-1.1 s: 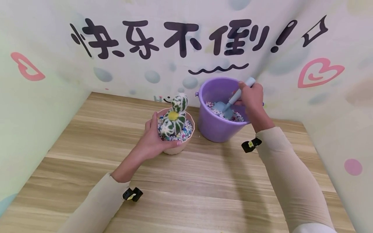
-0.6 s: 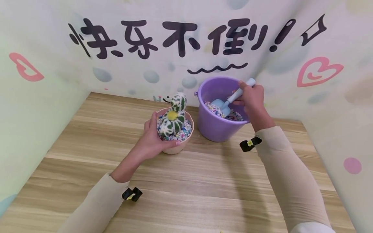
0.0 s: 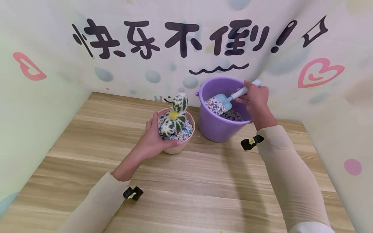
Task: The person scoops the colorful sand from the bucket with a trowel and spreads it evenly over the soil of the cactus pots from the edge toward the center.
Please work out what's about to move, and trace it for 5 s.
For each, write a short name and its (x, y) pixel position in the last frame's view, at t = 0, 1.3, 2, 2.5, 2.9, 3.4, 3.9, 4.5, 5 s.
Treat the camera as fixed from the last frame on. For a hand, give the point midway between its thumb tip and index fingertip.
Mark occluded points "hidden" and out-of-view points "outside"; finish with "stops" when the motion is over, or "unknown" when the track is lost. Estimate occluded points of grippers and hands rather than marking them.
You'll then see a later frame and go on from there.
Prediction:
light blue plastic trowel: (230, 100) (241, 95) (244, 103) (242, 111) (241, 115) (239, 120) (234, 126) (229, 131) (224, 132)
right hand: (247, 82) (260, 81) (263, 87) (261, 96) (260, 100) (258, 106) (255, 114) (248, 119) (244, 120)

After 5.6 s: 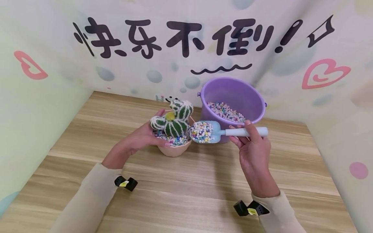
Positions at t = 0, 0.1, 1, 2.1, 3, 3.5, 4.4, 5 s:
light blue plastic trowel: (225, 133) (225, 132) (224, 131) (221, 128) (218, 126) (216, 124) (214, 119) (212, 117)
right hand: (245, 122) (245, 122) (245, 120) (240, 118) (236, 114) (234, 112) (230, 111) (227, 110)

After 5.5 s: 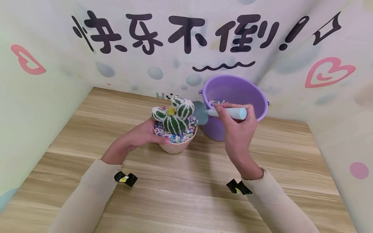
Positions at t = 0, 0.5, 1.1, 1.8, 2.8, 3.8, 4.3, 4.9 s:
light blue plastic trowel: (211, 113) (210, 114) (213, 113) (231, 100) (245, 89) stops
right hand: (223, 107) (219, 109) (225, 106) (251, 87) (266, 71) (259, 74) (250, 76) (247, 79)

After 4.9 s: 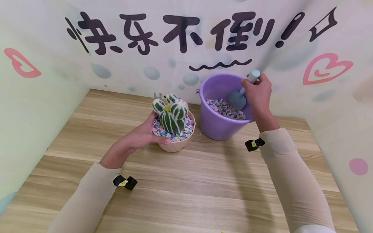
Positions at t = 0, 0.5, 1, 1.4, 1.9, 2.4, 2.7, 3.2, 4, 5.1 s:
light blue plastic trowel: (244, 90) (241, 90) (237, 93) (237, 96) (237, 95) (242, 90) (246, 88) (241, 86) (223, 86) (215, 85)
right hand: (244, 78) (242, 78) (238, 82) (243, 80) (248, 78) (259, 74) (264, 72) (260, 71) (240, 67) (227, 63)

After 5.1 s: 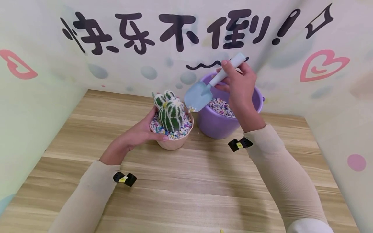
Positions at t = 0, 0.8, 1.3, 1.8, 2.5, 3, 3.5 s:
light blue plastic trowel: (212, 83) (217, 78) (226, 70) (240, 70) (237, 87) (233, 89) (233, 92)
cactus in a peach pot: (172, 124) (172, 124) (173, 121) (175, 116) (176, 111) stops
left hand: (163, 118) (166, 118) (168, 117) (167, 113) (168, 109) unknown
right hand: (223, 62) (229, 55) (242, 46) (255, 48) (247, 66) (241, 70) (241, 77)

